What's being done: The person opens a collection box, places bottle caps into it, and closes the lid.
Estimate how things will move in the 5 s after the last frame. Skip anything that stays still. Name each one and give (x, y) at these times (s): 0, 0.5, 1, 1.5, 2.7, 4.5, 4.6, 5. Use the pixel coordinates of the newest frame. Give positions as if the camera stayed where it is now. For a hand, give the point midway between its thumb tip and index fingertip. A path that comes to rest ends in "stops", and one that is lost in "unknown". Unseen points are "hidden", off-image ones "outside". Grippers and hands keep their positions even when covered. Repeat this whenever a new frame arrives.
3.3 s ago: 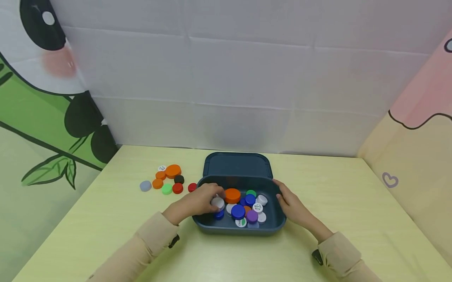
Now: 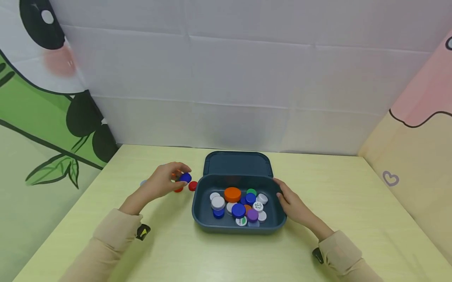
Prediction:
blue bottle cap: (186, 178) (217, 184) (234, 194) (234, 196) (230, 204) stops
left hand: (183, 178) (215, 184) (234, 193) (234, 197) (210, 166) (192, 184) stops

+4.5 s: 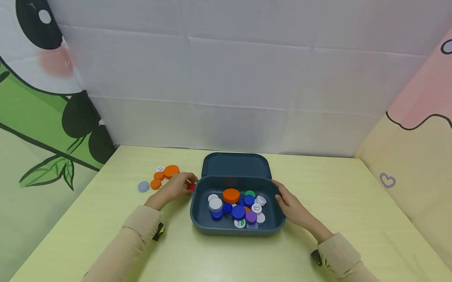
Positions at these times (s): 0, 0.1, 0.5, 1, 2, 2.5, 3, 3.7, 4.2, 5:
red bottle cap: (191, 187) (191, 187) (190, 185) (190, 173) (216, 188) (215, 192) stops
left hand: (190, 187) (189, 187) (188, 185) (188, 173) (214, 189) (213, 192) (214, 192) (195, 171) (173, 177) (172, 186)

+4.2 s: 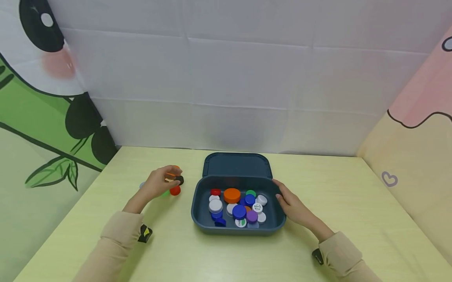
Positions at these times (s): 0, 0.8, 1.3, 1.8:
left hand: (175, 177) (174, 186) (174, 188) unknown

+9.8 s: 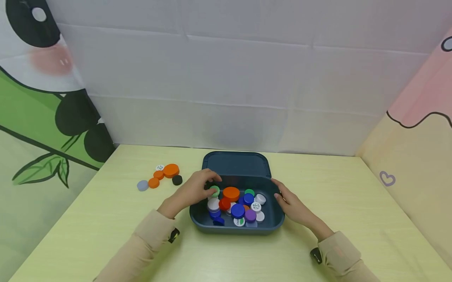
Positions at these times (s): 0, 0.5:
left hand: (213, 186) (198, 172)

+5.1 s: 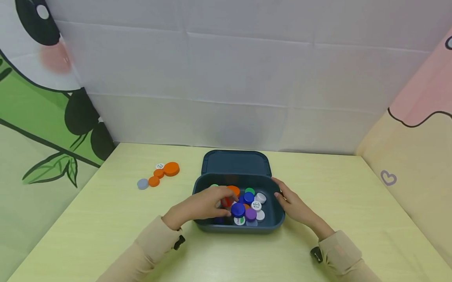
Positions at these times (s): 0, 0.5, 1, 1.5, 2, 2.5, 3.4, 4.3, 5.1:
large orange cap: (172, 168) (172, 168) (172, 168) (172, 168) (176, 165) (176, 165) (187, 156) (219, 184) (218, 190)
left hand: (228, 208) (205, 175) (182, 164) (173, 160) (173, 163) (173, 165) (186, 157) (219, 186) (218, 191)

